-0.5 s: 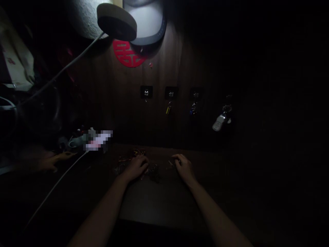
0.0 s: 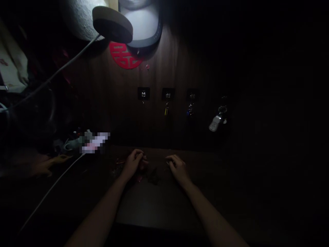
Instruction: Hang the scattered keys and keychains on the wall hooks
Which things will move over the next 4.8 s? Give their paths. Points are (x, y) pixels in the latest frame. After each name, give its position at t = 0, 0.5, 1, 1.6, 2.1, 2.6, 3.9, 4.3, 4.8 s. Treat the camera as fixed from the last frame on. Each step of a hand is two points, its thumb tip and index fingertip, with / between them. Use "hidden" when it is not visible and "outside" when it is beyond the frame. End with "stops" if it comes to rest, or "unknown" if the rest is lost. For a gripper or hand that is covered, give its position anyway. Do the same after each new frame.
dark keychain with small red tag: (144, 165) (155, 164) (157, 166) (158, 161) (154, 166) (155, 168) (196, 125) (192, 123) (187, 126)
left hand: (143, 153)/(143, 153) (155, 161)/(155, 161) (157, 162)/(157, 164) (154, 160)/(156, 160) (151, 157)/(152, 157) (153, 159)/(155, 159) (141, 157)/(144, 158) stops
right hand: (171, 162)/(164, 160) (158, 161)/(152, 166) (160, 159)/(157, 155) (162, 158)/(163, 156) (159, 161)/(158, 156) (158, 161)/(155, 164) (198, 109)/(198, 109) (195, 109)/(195, 109) (192, 126)/(193, 126)

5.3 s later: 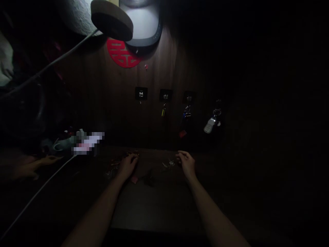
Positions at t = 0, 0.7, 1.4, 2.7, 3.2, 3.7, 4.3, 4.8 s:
key ring with bright red fob: (135, 180) (135, 180) (148, 169) (152, 167) (152, 164) (152, 162) (174, 155) (184, 153)
left hand: (137, 157)/(140, 158) (134, 154)/(136, 154) (140, 160)/(143, 157) (148, 167)/(151, 163) (150, 163)/(151, 163) (149, 160)/(150, 159) (144, 158)/(146, 156) (142, 158)/(144, 160)
right hand: (179, 152)/(179, 151) (149, 178)/(143, 171) (156, 168)/(152, 165) (157, 167)/(155, 165) (156, 165)/(153, 163) (153, 163)/(151, 163) (178, 150)/(179, 151) (186, 146)/(189, 147)

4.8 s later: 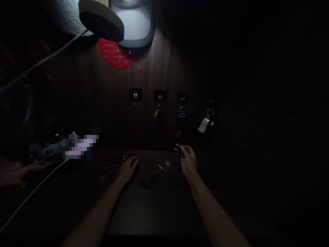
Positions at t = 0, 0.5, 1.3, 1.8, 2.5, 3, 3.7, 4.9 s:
key ring with bright red fob: (179, 154) (192, 145) (185, 167) (187, 165) (197, 130) (183, 116) (180, 127) (180, 127)
left hand: (138, 160)/(139, 162) (138, 160)/(139, 162) (138, 161)/(139, 163) (138, 161)/(139, 164) (138, 162)/(139, 164) (138, 162)/(139, 164) (138, 162)/(139, 164) (145, 170)/(146, 171)
right hand: (181, 146)/(184, 147) (189, 128)/(190, 130) (190, 164)/(187, 163) (190, 155)/(190, 157) (197, 117)/(197, 120) (182, 108)/(184, 105) (179, 125)/(189, 114) (164, 167)/(159, 167)

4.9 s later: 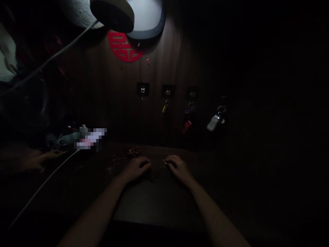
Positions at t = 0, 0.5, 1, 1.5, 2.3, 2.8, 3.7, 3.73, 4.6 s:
dark brown keychain: (153, 176) (151, 170) (153, 167) (155, 165) (155, 162) (155, 162) (156, 164) (156, 164) (155, 139)
left hand: (150, 165)/(152, 166) (154, 177)/(157, 168) (150, 169)/(154, 164) (152, 162)/(154, 162) (151, 157)/(152, 158) (154, 161)/(154, 159) (156, 160)/(155, 161) (156, 160)/(155, 161) (158, 132)/(156, 134)
right hand: (169, 163)/(164, 162) (164, 166)/(160, 166) (157, 169)/(153, 167) (161, 163)/(157, 160) (156, 165)/(155, 157) (155, 167)/(154, 160) (159, 161)/(158, 168) (159, 161)/(158, 168) (172, 154)/(168, 151)

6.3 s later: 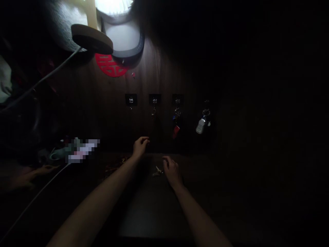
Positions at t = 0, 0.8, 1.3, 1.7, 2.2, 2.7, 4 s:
ring of metal keys: (158, 172) (158, 172) (157, 171) (153, 172) (151, 169) (151, 166) (154, 166)
left hand: (147, 140)/(149, 138) (149, 169)/(153, 165) (156, 182)/(158, 174) (150, 175)/(151, 174) (148, 167)/(150, 167) (148, 164)/(148, 165) (152, 167)/(154, 161)
right hand: (165, 161)/(161, 158) (166, 161)/(162, 159) (170, 162)/(165, 161) (160, 170)/(155, 168) (150, 172)/(149, 168) (152, 167)/(152, 164) (157, 163)/(156, 158)

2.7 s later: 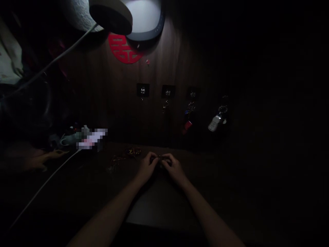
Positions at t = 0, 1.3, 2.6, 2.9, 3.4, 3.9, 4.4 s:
ring of metal keys: (159, 160) (163, 160) (174, 134) (170, 108) (168, 105) stops
left hand: (157, 158)/(158, 158) (162, 161)/(163, 155) (151, 156)/(152, 153) stops
right hand: (162, 161)/(161, 158) (167, 157)/(166, 153) (175, 130)/(176, 130) (172, 102)/(172, 103) (168, 101)/(167, 102) (171, 115)/(169, 113) (175, 148)/(173, 147)

